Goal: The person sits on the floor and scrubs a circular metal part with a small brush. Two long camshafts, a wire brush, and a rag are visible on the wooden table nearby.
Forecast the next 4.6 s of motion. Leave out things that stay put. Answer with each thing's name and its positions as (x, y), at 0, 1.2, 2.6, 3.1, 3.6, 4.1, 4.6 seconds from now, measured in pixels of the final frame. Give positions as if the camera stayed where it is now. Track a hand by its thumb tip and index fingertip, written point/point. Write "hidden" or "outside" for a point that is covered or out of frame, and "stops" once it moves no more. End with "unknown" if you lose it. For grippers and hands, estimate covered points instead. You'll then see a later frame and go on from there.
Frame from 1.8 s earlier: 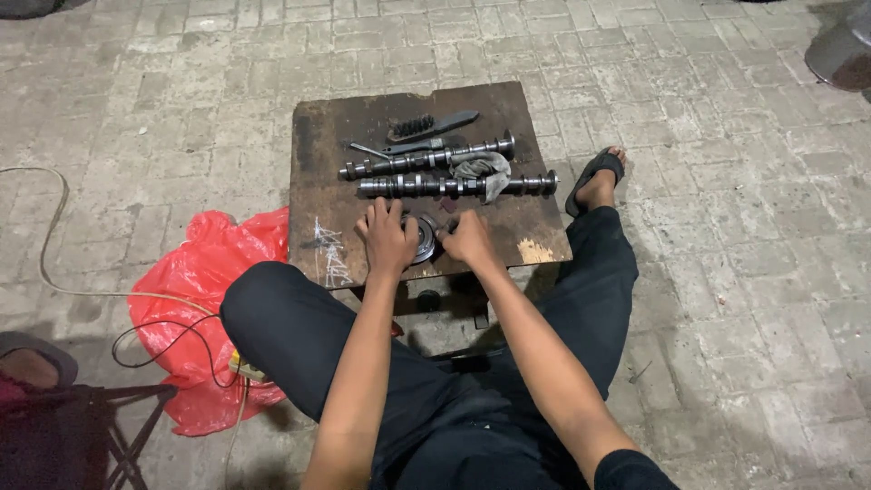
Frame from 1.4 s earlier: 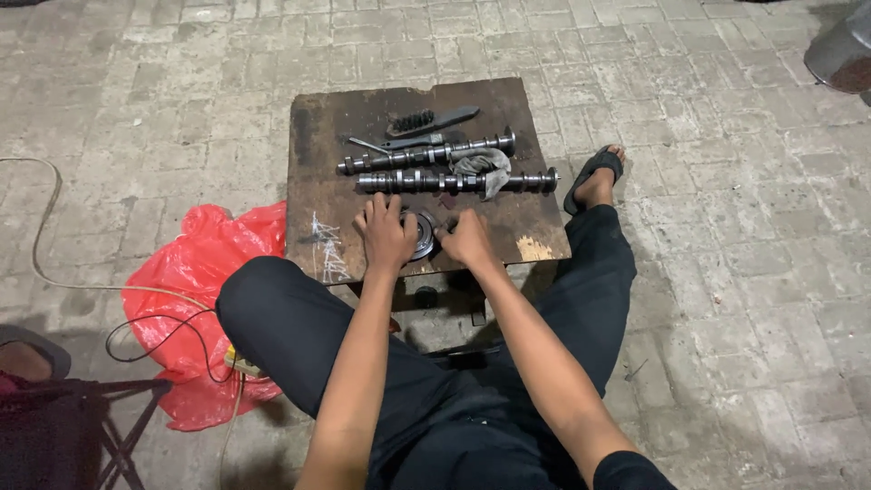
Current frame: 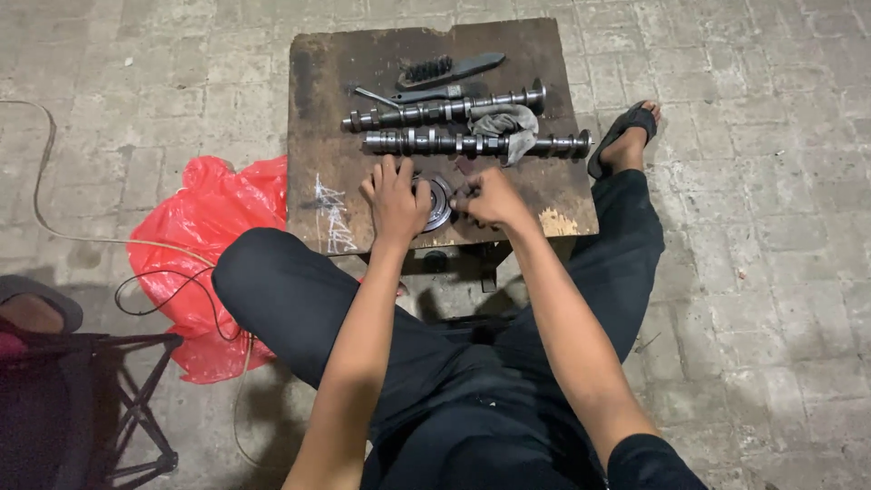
small dark scrubbing piece: (464, 195) (453, 174) (467, 221) (466, 203) (466, 205) (469, 218) (469, 209)
left hand: (424, 185)/(413, 178) (420, 180)/(413, 174) (447, 182)/(434, 191) (440, 177)/(432, 192) (440, 179)/(429, 192) stops
right hand: (458, 202)/(463, 206) (450, 175)/(454, 170) (463, 220)/(463, 226) (462, 204)/(464, 208) (461, 203)/(465, 205) (461, 219)/(471, 213) (464, 210)/(469, 213)

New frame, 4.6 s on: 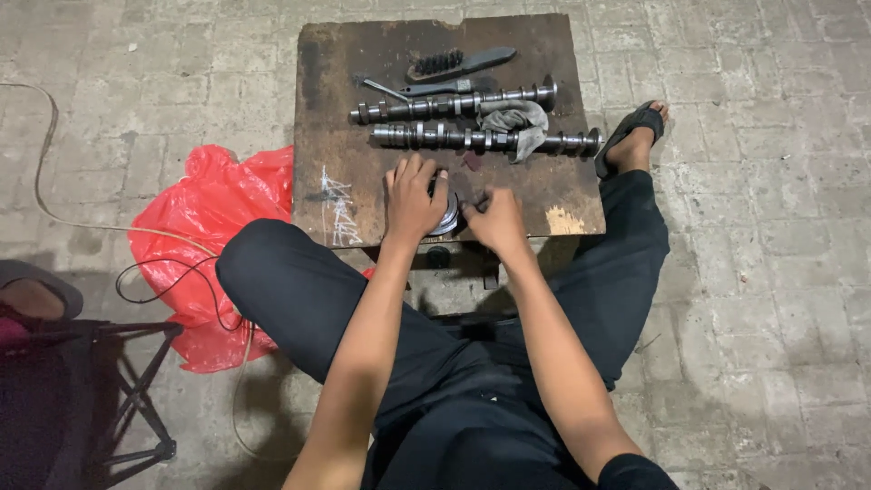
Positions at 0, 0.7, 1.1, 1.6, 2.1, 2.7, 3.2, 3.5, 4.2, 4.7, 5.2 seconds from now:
small dark scrubbing piece: (476, 203) (474, 185) (476, 196) (476, 210) (426, 255) (482, 224) (475, 220) (465, 225) stops
left hand: (445, 176)/(436, 180) (448, 177)/(437, 183) (444, 182)/(437, 181) (439, 184)/(437, 179) (439, 186)/(436, 175) (442, 185)/(427, 182) (451, 194)/(429, 185) (442, 188)/(425, 190) stops
right hand: (472, 203)/(477, 207) (469, 188)/(471, 193) (472, 195)/(472, 203) (471, 212)/(472, 219) (421, 262)/(424, 262) (470, 218)/(493, 206) (464, 218)/(465, 211) (458, 220)/(457, 218) (460, 220)/(459, 221) (457, 228)/(455, 230) (457, 229)/(454, 231)

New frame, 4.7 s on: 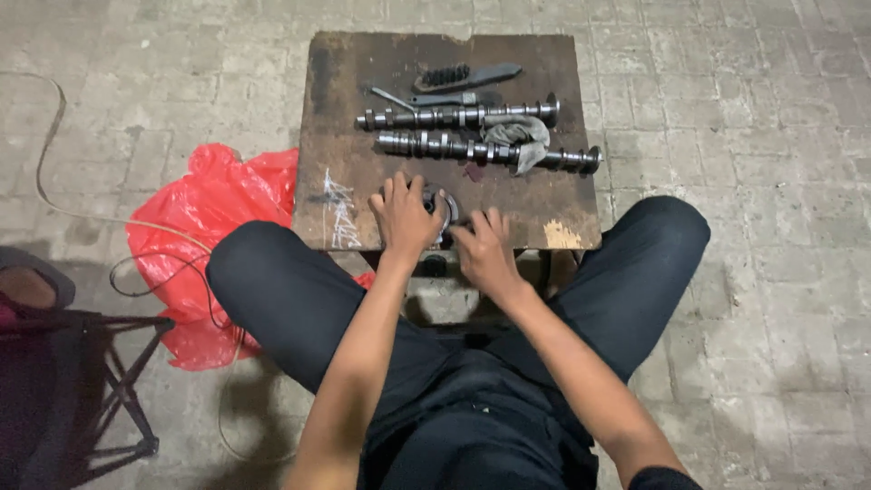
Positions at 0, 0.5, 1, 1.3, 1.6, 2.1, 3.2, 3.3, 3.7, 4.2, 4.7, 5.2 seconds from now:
small dark scrubbing piece: (459, 230) (461, 230) (464, 213) (478, 208) (479, 218) (473, 223) (464, 216) (459, 224) (465, 221) (488, 214) (475, 226) (470, 237)
left hand: (439, 191)/(422, 188) (440, 192)/(421, 189) (434, 197)/(417, 190) (446, 213)/(425, 197) (448, 218)/(417, 203) (441, 255)/(428, 196) (432, 255)/(430, 199) (430, 254)/(430, 199) (430, 258)/(430, 199) (427, 255)/(443, 198) (434, 255)/(442, 200) (427, 248)/(443, 199)
right hand: (456, 230)/(454, 233) (457, 231)/(453, 233) (473, 223)/(466, 210) (479, 225)/(476, 213) (471, 227)/(473, 220) (469, 229)/(473, 224) (456, 225)/(459, 223) (455, 235)/(456, 233) (458, 237)/(460, 232) (479, 221)/(479, 211) (468, 238)/(465, 229) (469, 248)/(465, 243)

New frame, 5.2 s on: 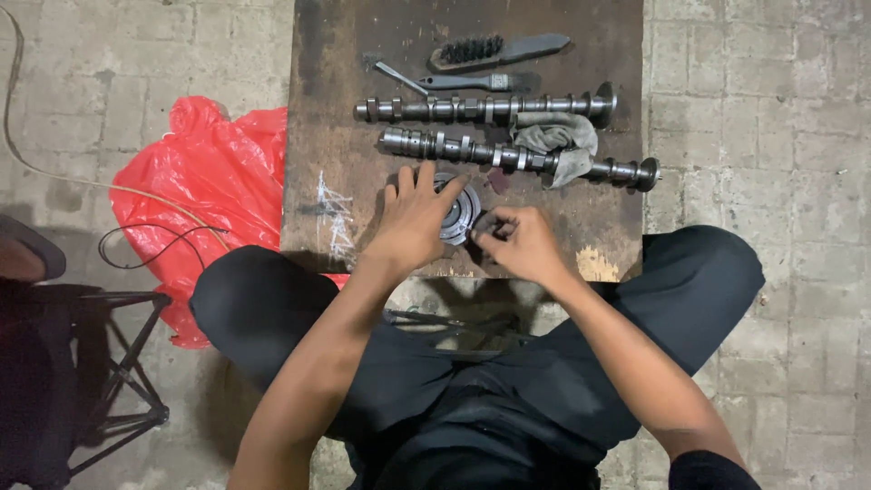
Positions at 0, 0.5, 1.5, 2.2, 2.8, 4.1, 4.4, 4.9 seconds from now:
small dark scrubbing piece: (487, 227) (488, 224) (486, 225) (491, 216) (492, 218) (496, 215) (499, 204) (493, 214)
right hand: (485, 240)/(481, 232) (483, 236)/(482, 233) (477, 240)/(478, 232) (481, 236)/(481, 225) (483, 236)/(483, 227) (488, 229)/(488, 225) (491, 214)/(492, 212) (488, 226)/(489, 222)

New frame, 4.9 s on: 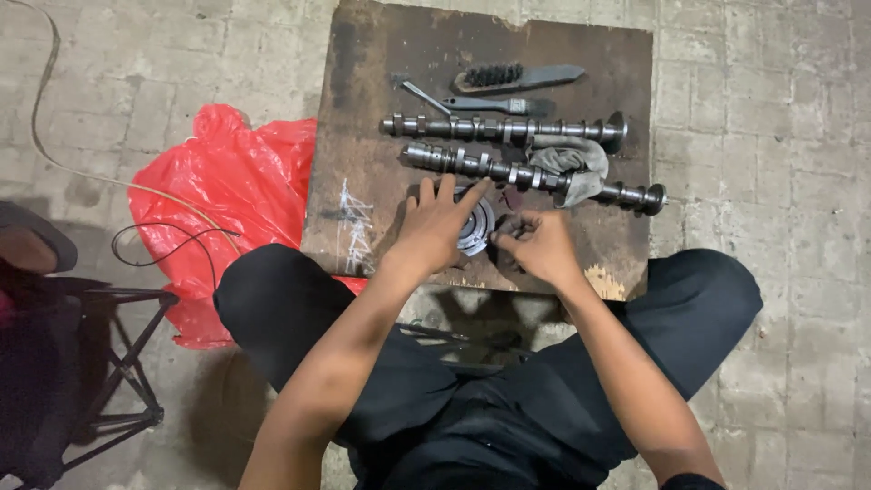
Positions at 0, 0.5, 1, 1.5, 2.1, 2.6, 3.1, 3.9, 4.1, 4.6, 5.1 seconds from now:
right hand: (504, 240)/(504, 237) (502, 240)/(504, 234) (499, 232)/(504, 234) (496, 234)/(508, 242) (500, 233)/(506, 240) (499, 221)/(506, 228) (499, 234)/(504, 231) (500, 224)/(509, 231) (497, 238)/(500, 239) (498, 225)/(500, 225) (501, 230)/(503, 231)

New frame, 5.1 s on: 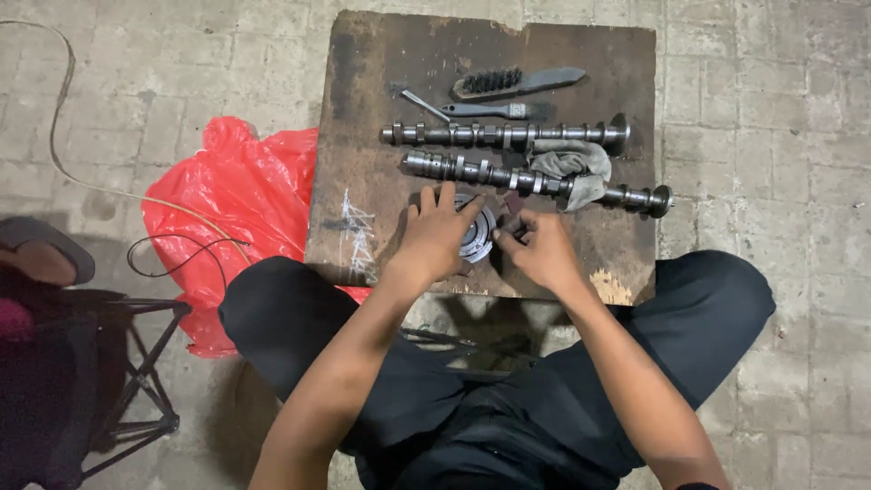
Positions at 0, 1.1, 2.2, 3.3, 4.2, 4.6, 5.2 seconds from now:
left hand: (453, 262)/(476, 203) (455, 264)/(475, 202) (454, 259)/(475, 200) (462, 258)/(478, 203) (470, 264)/(478, 200) stops

